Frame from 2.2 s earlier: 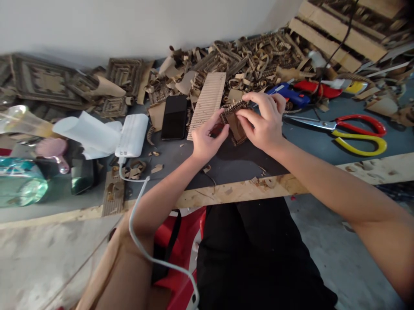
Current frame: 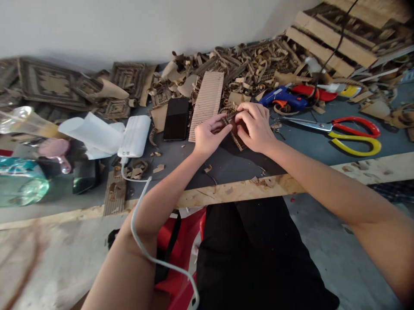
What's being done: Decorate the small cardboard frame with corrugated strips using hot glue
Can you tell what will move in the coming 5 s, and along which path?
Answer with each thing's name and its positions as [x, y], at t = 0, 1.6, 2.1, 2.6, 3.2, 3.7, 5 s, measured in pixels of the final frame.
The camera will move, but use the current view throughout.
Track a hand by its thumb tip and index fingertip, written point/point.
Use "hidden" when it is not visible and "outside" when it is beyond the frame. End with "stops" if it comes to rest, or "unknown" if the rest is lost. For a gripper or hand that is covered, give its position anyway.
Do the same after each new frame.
right hand: [239, 125]/[235, 123] [235, 120]/[236, 108] [234, 121]/[236, 109] [234, 120]/[236, 109] [255, 109]/[248, 114] [256, 104]/[252, 121] [243, 117]/[240, 116]

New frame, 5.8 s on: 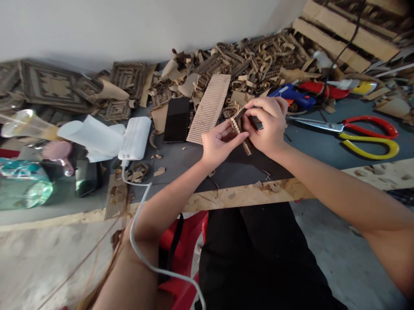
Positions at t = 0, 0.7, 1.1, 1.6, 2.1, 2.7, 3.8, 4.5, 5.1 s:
small rectangular cardboard frame: [241, 128] [242, 127] [246, 129] [242, 128] [233, 131] [243, 109] [232, 132] [235, 126] [240, 124]
left hand: [248, 136]/[242, 121] [245, 129]/[241, 121] [252, 135]/[243, 123] [242, 130]/[234, 104] [216, 118]/[219, 112] [230, 121]/[226, 111] [215, 118]/[220, 117] [219, 117]/[219, 113] [205, 110]/[211, 105]

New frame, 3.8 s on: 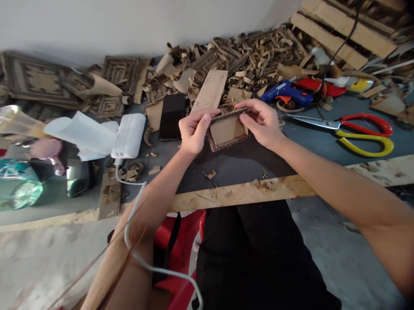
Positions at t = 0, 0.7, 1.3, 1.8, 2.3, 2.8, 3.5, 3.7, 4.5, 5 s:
small rectangular cardboard frame: [228, 129] [231, 122] [236, 121] [237, 123] [237, 140] stops
thin corrugated cardboard strip: hidden hidden hidden hidden hidden hidden [217, 99] [215, 95] [229, 119] [231, 113]
wide corrugated cardboard sheet: [209, 97] [209, 97] [209, 97] [209, 97] [209, 97] [190, 102] [196, 103] stops
left hand: [211, 114]/[217, 114] [216, 114]/[215, 110] [201, 106]/[207, 102] [214, 108]/[213, 113] [225, 123]/[226, 125] [215, 120]/[214, 113] [217, 121]/[221, 122] [216, 121]/[216, 122] [227, 124]/[225, 128] [217, 116]/[215, 116]
right hand: [241, 116]/[236, 106] [245, 111]/[242, 106] [250, 105]/[247, 103] [248, 107]/[249, 108] [242, 113]/[244, 119] [253, 102]/[249, 119] [249, 104]/[246, 122] [249, 104]/[246, 122] [233, 123]/[229, 111] [245, 115]/[240, 110]

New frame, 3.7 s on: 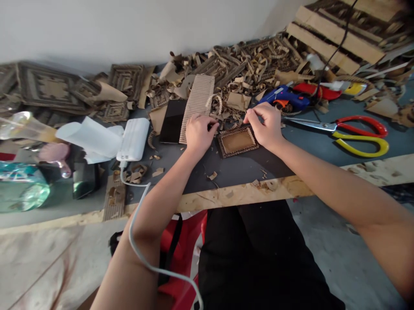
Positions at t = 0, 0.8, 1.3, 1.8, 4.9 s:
red and yellow handled scissors: [335, 129] [335, 129] [335, 129] [335, 129] [268, 157]
thin corrugated cardboard strip: [216, 100] [230, 123] [231, 117] [230, 115] [239, 131]
left hand: [217, 124]/[217, 126] [228, 127]/[226, 130] [218, 119]/[216, 119] [232, 124]/[230, 120] [235, 128]/[237, 132]
right hand: [248, 108]/[246, 125] [233, 126]/[229, 115] [245, 118]/[239, 114] [240, 123]/[238, 120] [262, 164]/[275, 175]

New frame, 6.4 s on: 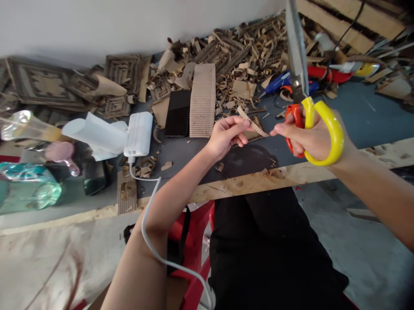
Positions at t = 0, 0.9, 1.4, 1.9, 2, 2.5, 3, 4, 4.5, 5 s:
red and yellow handled scissors: [303, 99] [285, 131] [271, 135] [266, 134] [268, 131] [262, 134] [272, 129] [336, 110] stops
thin corrugated cardboard strip: [252, 124] [267, 133] [265, 140] [259, 136] [259, 134] [253, 138] [256, 131] [253, 113] [241, 117] [242, 119]
left hand: [250, 118]/[247, 126] [253, 122]/[258, 117] [256, 124]/[254, 126] [236, 106]/[238, 118] [241, 109]/[240, 118] [252, 120]/[249, 126] [249, 120]/[250, 113] [236, 112]/[235, 112] [237, 112]/[242, 115] [239, 122]/[237, 124]
right hand: [268, 124]/[285, 128] [266, 149]/[280, 151] [255, 152]/[270, 153] [263, 138]/[262, 151] [256, 150]/[261, 150] [251, 155]/[260, 156] [260, 145]/[271, 155] [335, 96]/[328, 92] [240, 121]/[239, 111] [250, 114]/[247, 116]

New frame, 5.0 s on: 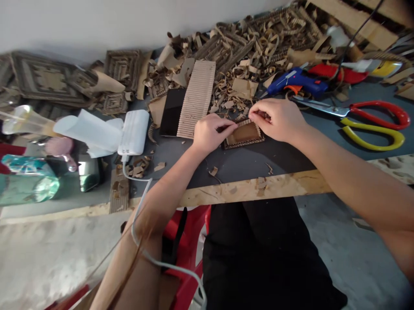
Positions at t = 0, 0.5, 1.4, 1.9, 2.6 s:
left hand: [237, 125]/[235, 127] [234, 130]/[234, 123] [231, 125]/[229, 127] [231, 125]/[232, 122] [237, 129]/[246, 108]
right hand: [249, 116]/[247, 118] [245, 125]/[244, 123] [248, 122]/[245, 124] [247, 123]/[242, 110] [249, 126]/[245, 130]

